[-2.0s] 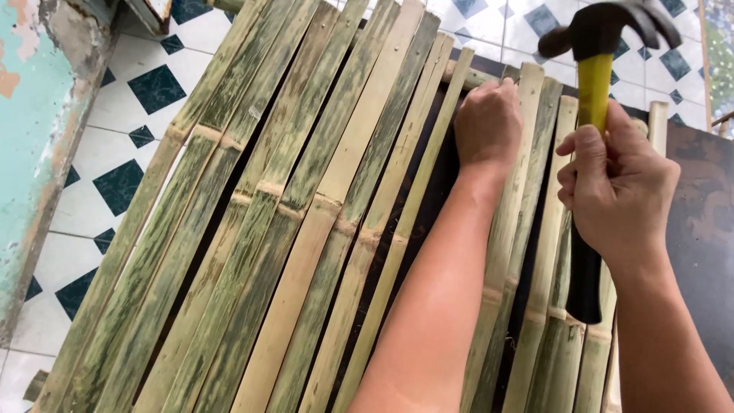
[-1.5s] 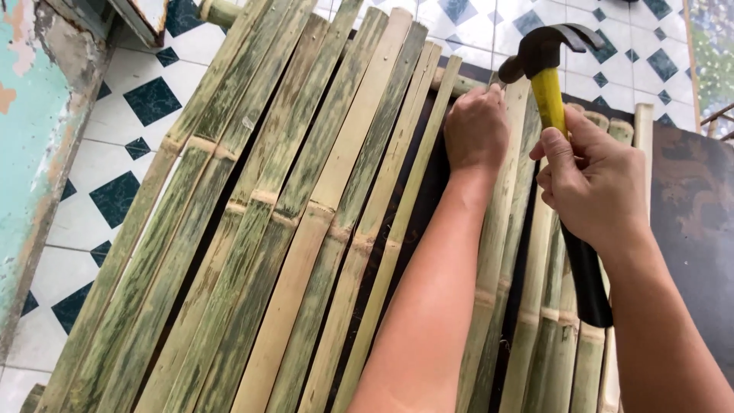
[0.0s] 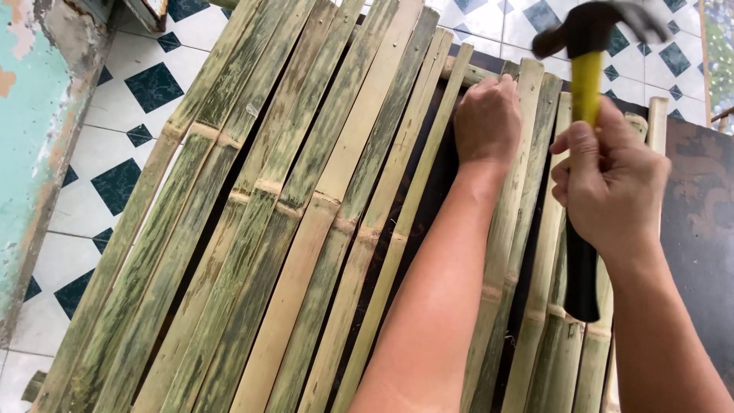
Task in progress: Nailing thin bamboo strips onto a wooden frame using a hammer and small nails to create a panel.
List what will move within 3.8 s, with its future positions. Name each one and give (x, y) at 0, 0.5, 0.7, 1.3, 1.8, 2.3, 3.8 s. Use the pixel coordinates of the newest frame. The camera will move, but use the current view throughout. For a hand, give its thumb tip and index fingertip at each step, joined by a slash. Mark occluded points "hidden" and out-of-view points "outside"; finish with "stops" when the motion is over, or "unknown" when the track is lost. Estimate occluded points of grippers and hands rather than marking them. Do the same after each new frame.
claw hammer with yellow and black handle: (584, 143) (580, 153) (567, 157) (584, 133) (557, 146) (569, 142) (568, 144)
right hand: (573, 126)/(562, 107) (565, 127)/(557, 97) (560, 128)/(548, 118) (573, 109)/(561, 91) (556, 121)/(543, 116) (557, 128)/(554, 101) (564, 117)/(552, 101)

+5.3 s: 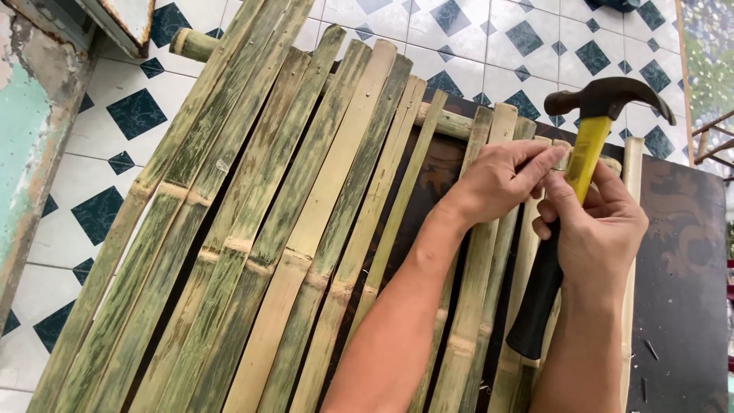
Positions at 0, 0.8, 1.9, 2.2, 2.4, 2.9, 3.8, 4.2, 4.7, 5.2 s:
claw hammer with yellow and black handle: (568, 204) (572, 209) (566, 205) (568, 204) (571, 201) (575, 207) (584, 207) stops
small metal nail: (557, 170) hidden hidden hidden hidden hidden (480, 109) stops
left hand: (561, 158)/(554, 180) (570, 162)/(554, 193) (563, 165)/(560, 171) (564, 168)/(564, 172) (561, 168)/(563, 170) (509, 120)/(514, 121) (486, 117)/(483, 114) (478, 116)/(475, 113) stops
right hand: (550, 174)/(560, 154) (562, 177)/(563, 162) (555, 175)/(559, 160) (555, 181)/(561, 162) (556, 186)/(565, 161) (563, 187)/(565, 170) (578, 185)/(587, 168) (578, 185)/(587, 170) (578, 185)/(583, 174) (574, 186)/(578, 173)

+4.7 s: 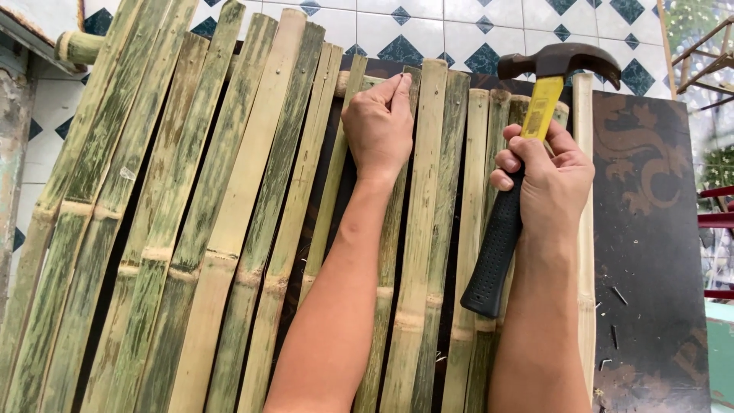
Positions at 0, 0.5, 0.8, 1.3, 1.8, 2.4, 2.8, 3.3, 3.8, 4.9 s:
claw hammer with yellow and black handle: (524, 161) (521, 162) (521, 163) (519, 166) (515, 164) (513, 164) (514, 165) (513, 165) (514, 163) (454, 174)
left hand: (408, 79)/(404, 75) (408, 79)/(405, 75) (405, 79)/(402, 76) (409, 81)/(406, 78) (404, 78)/(401, 74) (406, 80)/(404, 76) (406, 82)/(408, 77) (405, 80)/(403, 75) (407, 81)/(416, 94) (409, 87)/(416, 95)
right hand: (513, 139)/(516, 126) (509, 141)/(512, 126) (509, 142)/(513, 129) (507, 146)/(510, 134) (506, 146)/(506, 136) (505, 144)/(505, 136) (504, 146)/(506, 140) (504, 145)/(506, 136) (505, 146)/(506, 138) (444, 152)/(433, 136)

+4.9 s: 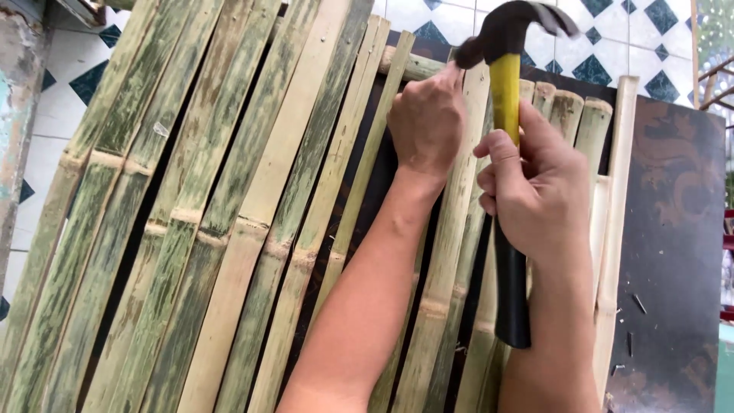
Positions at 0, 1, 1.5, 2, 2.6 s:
claw hammer with yellow and black handle: (507, 161) (540, 154) (510, 147) (519, 137) (487, 94)
left hand: (457, 68)/(460, 78) (446, 73)/(456, 99) (443, 72)/(454, 99) (441, 73)/(455, 92) (456, 75)/(455, 87)
right hand: (499, 136)/(489, 118) (530, 122)/(533, 75) (500, 122)/(499, 84) (496, 105)/(511, 70) (455, 58)/(469, 31)

